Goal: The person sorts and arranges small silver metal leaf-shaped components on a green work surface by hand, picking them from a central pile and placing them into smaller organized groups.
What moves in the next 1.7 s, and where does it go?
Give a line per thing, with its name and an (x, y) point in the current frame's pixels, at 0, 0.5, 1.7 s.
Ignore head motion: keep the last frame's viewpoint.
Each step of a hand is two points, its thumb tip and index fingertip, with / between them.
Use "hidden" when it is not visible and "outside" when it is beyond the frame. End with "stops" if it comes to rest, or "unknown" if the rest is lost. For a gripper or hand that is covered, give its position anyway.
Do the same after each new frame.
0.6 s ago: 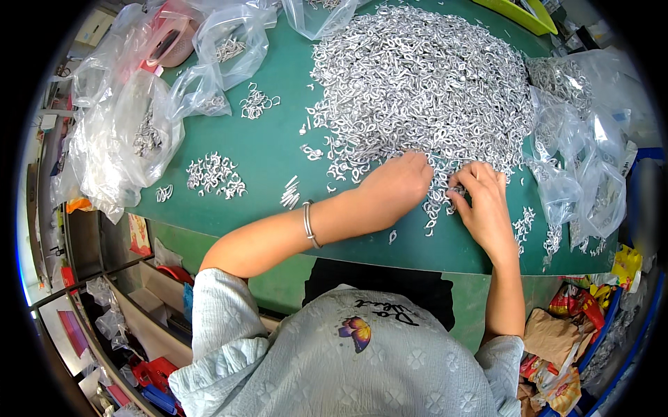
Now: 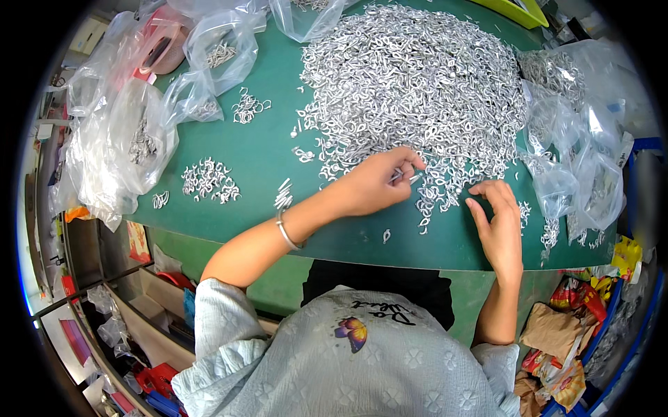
small straight silver metal pieces: (409, 177) (380, 182) (289, 180)
left hand: (409, 191)/(420, 173) (383, 165)/(398, 175) (292, 199)/(307, 176)
right hand: (468, 202)/(474, 193) (449, 207)/(450, 190) (441, 214)/(437, 196)

